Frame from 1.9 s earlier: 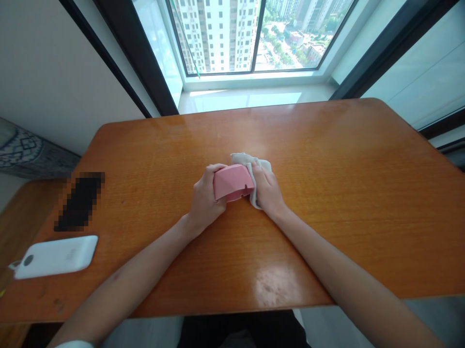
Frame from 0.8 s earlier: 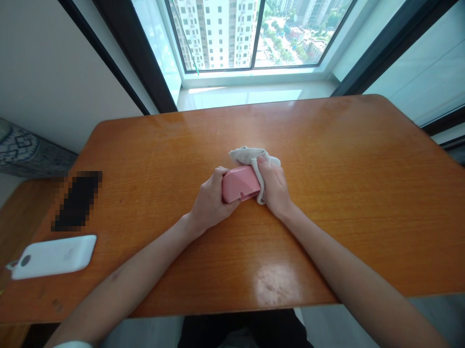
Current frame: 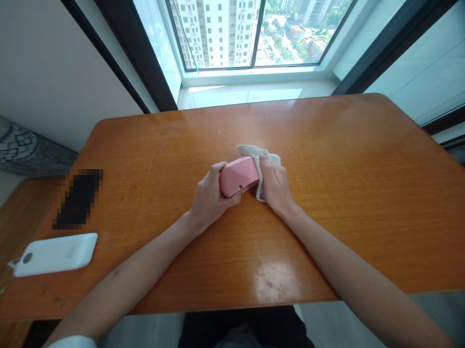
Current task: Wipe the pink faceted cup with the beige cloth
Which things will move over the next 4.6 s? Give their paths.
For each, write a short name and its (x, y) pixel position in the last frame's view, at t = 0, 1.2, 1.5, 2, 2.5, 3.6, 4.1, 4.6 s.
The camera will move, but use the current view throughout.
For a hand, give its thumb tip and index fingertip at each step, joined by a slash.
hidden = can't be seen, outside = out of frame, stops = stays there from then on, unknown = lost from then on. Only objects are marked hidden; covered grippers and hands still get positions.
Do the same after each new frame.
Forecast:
pink faceted cup: (238, 177) (230, 167) (229, 167) (229, 167) (229, 168) hidden (216, 172) (222, 169)
beige cloth: (262, 165) (258, 223) (246, 253) (253, 257) (250, 262) (210, 164) (221, 152) (231, 149)
left hand: (238, 189)/(229, 168) (227, 175)/(216, 162) stops
right hand: (263, 158)/(243, 157) (266, 285)/(255, 263) (260, 336)/(244, 330) (271, 239)/(267, 211) (238, 295)/(229, 264) (204, 173)/(205, 157) (226, 144)/(216, 147) (238, 137)/(224, 147)

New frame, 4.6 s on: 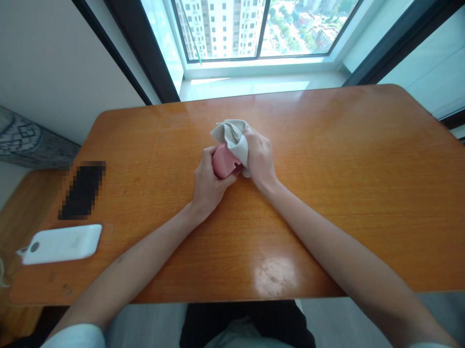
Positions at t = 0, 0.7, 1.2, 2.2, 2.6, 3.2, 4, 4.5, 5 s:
pink faceted cup: (226, 162) (215, 169) (215, 171) (218, 165) (219, 162) (221, 160) (228, 158) hidden hidden
beige cloth: (235, 141) (222, 153) (219, 153) (226, 149) (221, 151) (234, 143) (243, 137) (216, 149) (215, 149)
right hand: (243, 128)/(228, 139) (233, 160)/(219, 142) (234, 160)/(217, 144) (243, 150)/(225, 140) (238, 156)/(221, 141) (253, 141)/(234, 141) (267, 132)/(250, 148) (234, 159)/(215, 136) (222, 169)/(212, 135)

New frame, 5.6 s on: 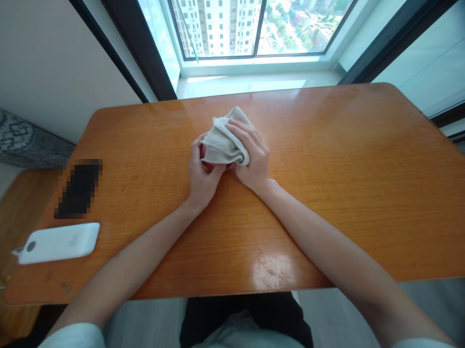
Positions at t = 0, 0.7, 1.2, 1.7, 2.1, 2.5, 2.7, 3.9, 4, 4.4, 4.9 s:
pink faceted cup: (207, 159) (209, 163) (210, 164) (212, 156) (210, 160) (212, 157) (219, 149) (215, 155) (219, 150) (216, 154) (219, 151)
beige cloth: (225, 139) (217, 141) (217, 141) (222, 138) (218, 139) (219, 139) (236, 130) (224, 135) (236, 130) (226, 135) (234, 130)
right hand: (235, 150)/(225, 127) (219, 157)/(212, 135) (221, 156)/(208, 138) (229, 148)/(215, 133) (226, 152)/(214, 132) (227, 153)/(214, 131) (241, 135)/(226, 130) (232, 144)/(219, 132) (241, 133)/(226, 136) (234, 142)/(220, 134) (240, 135)/(225, 137)

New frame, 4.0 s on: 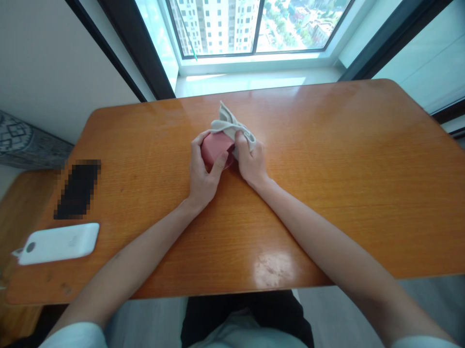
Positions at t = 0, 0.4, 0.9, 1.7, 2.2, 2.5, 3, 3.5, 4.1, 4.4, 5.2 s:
beige cloth: (234, 129) (224, 133) (232, 128) (240, 126) (221, 134) (244, 125) (244, 125) (240, 127) (239, 125) (229, 130) (230, 129)
left hand: (228, 155)/(211, 135) (225, 155)/(212, 137) (227, 155)/(210, 135) (228, 157)/(212, 135) (229, 159)/(219, 145) (231, 157)/(218, 135) stops
right hand: (239, 131)/(225, 134) (233, 140)/(218, 133) (238, 133)/(224, 135) (247, 127)/(234, 138) (222, 152)/(213, 133) (251, 125)/(236, 129) (251, 127)/(234, 130) (246, 131)/(232, 135) (246, 130)/(233, 136) (239, 139)/(226, 132) (239, 138)/(225, 132)

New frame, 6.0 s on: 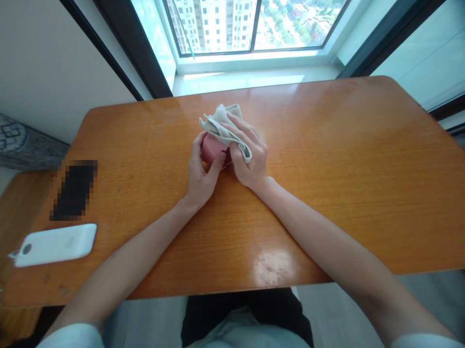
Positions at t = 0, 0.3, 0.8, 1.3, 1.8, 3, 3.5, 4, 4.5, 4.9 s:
beige cloth: (225, 128) (239, 124) (223, 129) (219, 128) (240, 123) (235, 121) (237, 124) (231, 127) (226, 131) (236, 125)
right hand: (237, 137)/(223, 132) (244, 127)/(231, 134) (233, 140)/(220, 133) (230, 143)/(217, 134) (247, 125)/(237, 138) (242, 130)/(226, 129) (242, 127)/(228, 133) (234, 142)/(224, 120) (232, 142)/(219, 127) (240, 131)/(227, 130)

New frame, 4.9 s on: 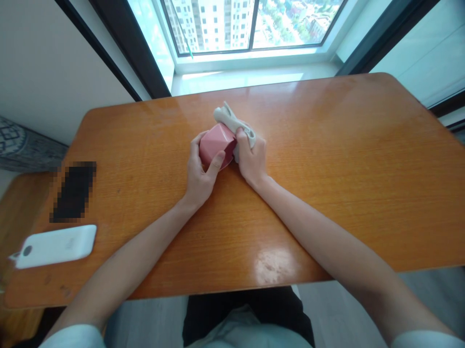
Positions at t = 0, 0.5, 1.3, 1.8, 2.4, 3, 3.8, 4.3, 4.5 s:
pink faceted cup: (217, 145) (215, 146) (217, 144) (215, 146) (209, 150) (217, 144) (216, 145) (217, 143) (220, 144)
beige cloth: (235, 124) (231, 126) (235, 123) (231, 126) (218, 130) (236, 124) (232, 122) (236, 124) (236, 121)
right hand: (238, 130)/(225, 129) (237, 132)/(223, 128) (242, 126)/(226, 133) (236, 134)/(222, 133) (227, 142)/(213, 131) (242, 126)/(228, 133) (237, 132)/(222, 127) (242, 125)/(232, 140) (245, 125)/(232, 133)

